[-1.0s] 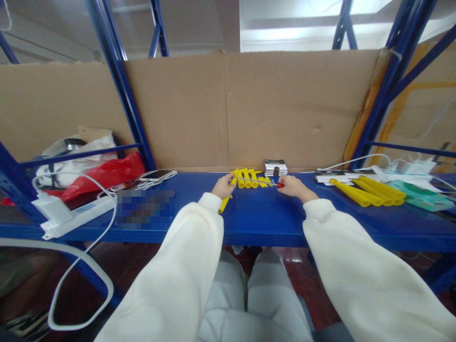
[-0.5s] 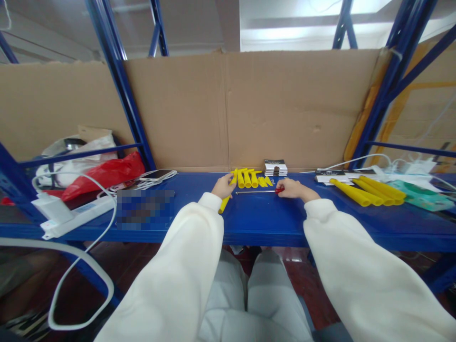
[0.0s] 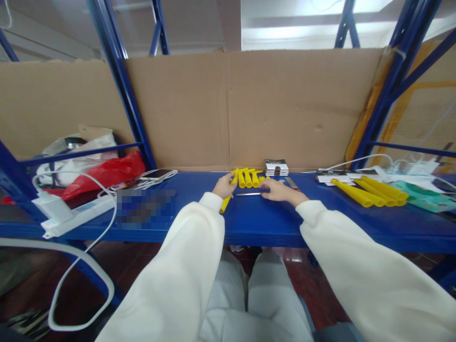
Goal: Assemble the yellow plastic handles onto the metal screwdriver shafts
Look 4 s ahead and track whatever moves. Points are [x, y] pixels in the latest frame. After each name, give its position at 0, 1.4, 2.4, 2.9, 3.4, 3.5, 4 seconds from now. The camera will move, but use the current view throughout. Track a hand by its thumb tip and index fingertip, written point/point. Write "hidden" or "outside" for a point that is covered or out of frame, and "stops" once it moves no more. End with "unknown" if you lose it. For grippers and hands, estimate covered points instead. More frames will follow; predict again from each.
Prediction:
yellow plastic T-shaped handle: [229, 192] [229, 193] [230, 193] [230, 193] [235, 187] [249, 183] [277, 182]
red-handled screwdriver: [259, 194] [274, 192] stops
left hand: [236, 184]/[236, 173] [235, 184]/[236, 173] [235, 184]/[236, 174] [235, 184]/[236, 174] [240, 173]/[239, 167] [257, 171]/[258, 169] [281, 174]/[284, 173]
right hand: [262, 194]/[256, 189] [236, 191]/[236, 197] unknown

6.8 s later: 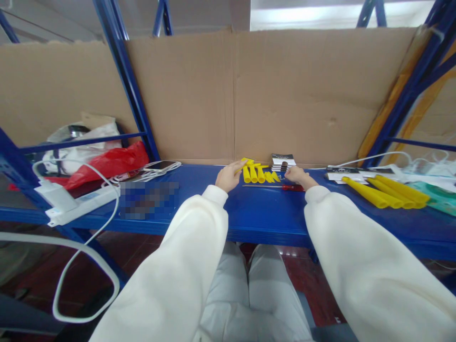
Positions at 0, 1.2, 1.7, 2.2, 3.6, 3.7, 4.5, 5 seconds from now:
yellow plastic T-shaped handle: [239, 168] [239, 169] [240, 169] [240, 170] [242, 176] [243, 177] [248, 180] [248, 180]
flat metal blade: hidden hidden hidden hidden [299, 178] [299, 178] [280, 170] [299, 178]
left hand: [238, 172]/[249, 161] [238, 173]/[249, 162] [238, 173]/[249, 163] [238, 173]/[250, 164] [243, 178]/[255, 172] [246, 180]/[260, 176] [252, 183]/[263, 180] [251, 182]/[263, 180]

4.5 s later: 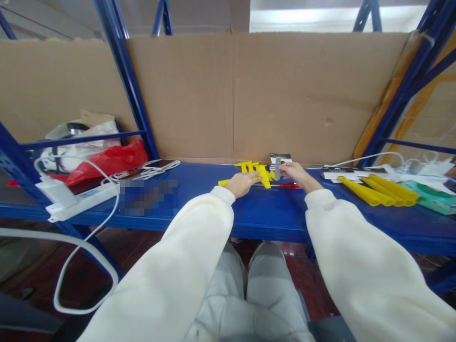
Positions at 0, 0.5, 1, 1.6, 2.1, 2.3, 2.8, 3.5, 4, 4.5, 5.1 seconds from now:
small yellow plastic cap: hidden hidden hidden hidden hidden hidden hidden hidden [272, 166] [269, 174] [259, 171]
flat metal blade: [277, 169] [296, 177] [294, 176] [297, 177] [297, 177] [297, 177] [297, 177] [297, 177] hidden hidden hidden
left hand: [250, 181]/[261, 179] [250, 181]/[261, 178] [250, 181]/[262, 178] [250, 181]/[261, 178] [249, 181]/[263, 178] [249, 181]/[262, 178] [252, 182]/[261, 179] [252, 182]/[262, 179] [245, 174]/[253, 169] [245, 175]/[253, 170] [246, 177]/[253, 160]
right hand: [276, 169]/[279, 170] [296, 176]/[298, 175] [295, 179]/[297, 177] unknown

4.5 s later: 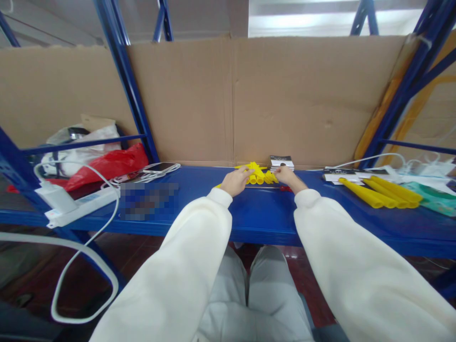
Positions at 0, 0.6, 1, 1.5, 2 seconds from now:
yellow plastic T-shaped handle: [243, 175] [249, 173] [257, 172] [246, 162] [237, 172]
small yellow plastic cap: [269, 176] [260, 173] [278, 156] hidden hidden
left hand: [246, 178]/[254, 172] [246, 179]/[254, 163] [251, 181]/[254, 169] [242, 171]/[244, 164] [243, 178]/[241, 176]
right hand: [275, 174]/[273, 175] [254, 174]/[260, 177] [283, 160]/[287, 160] [285, 152]/[284, 157] [280, 157]/[280, 159]

